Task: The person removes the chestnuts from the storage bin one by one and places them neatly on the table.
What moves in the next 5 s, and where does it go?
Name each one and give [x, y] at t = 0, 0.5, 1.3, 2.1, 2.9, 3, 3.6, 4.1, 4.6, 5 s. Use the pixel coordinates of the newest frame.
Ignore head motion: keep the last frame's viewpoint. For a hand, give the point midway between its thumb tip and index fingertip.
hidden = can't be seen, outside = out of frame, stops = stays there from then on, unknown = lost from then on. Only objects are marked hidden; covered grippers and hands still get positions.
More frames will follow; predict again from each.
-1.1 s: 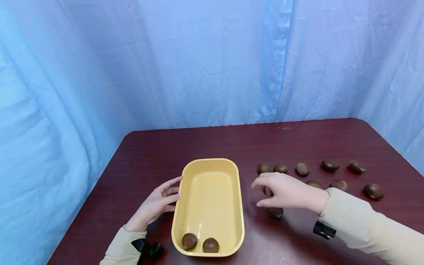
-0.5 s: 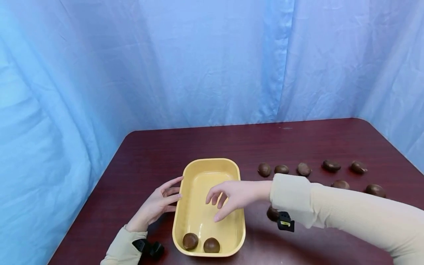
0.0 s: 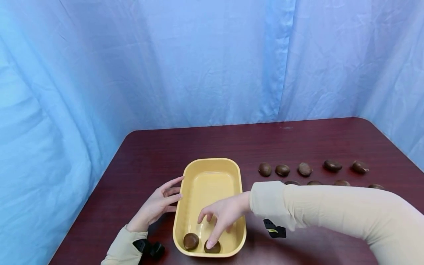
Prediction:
brown chestnut: [212, 247] [212, 247] [206, 243] [218, 200] [281, 183] [286, 185] [299, 197] [301, 203] [304, 210] [303, 211]
right hand: [208, 233] [203, 245] [210, 255] [216, 207] [276, 184] [281, 184] [298, 193] [298, 201] [298, 213] [297, 214]

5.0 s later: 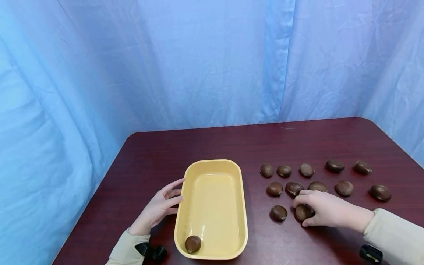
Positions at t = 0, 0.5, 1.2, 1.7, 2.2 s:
right hand: [299, 216] [298, 215] [292, 203] [268, 195] [223, 200]

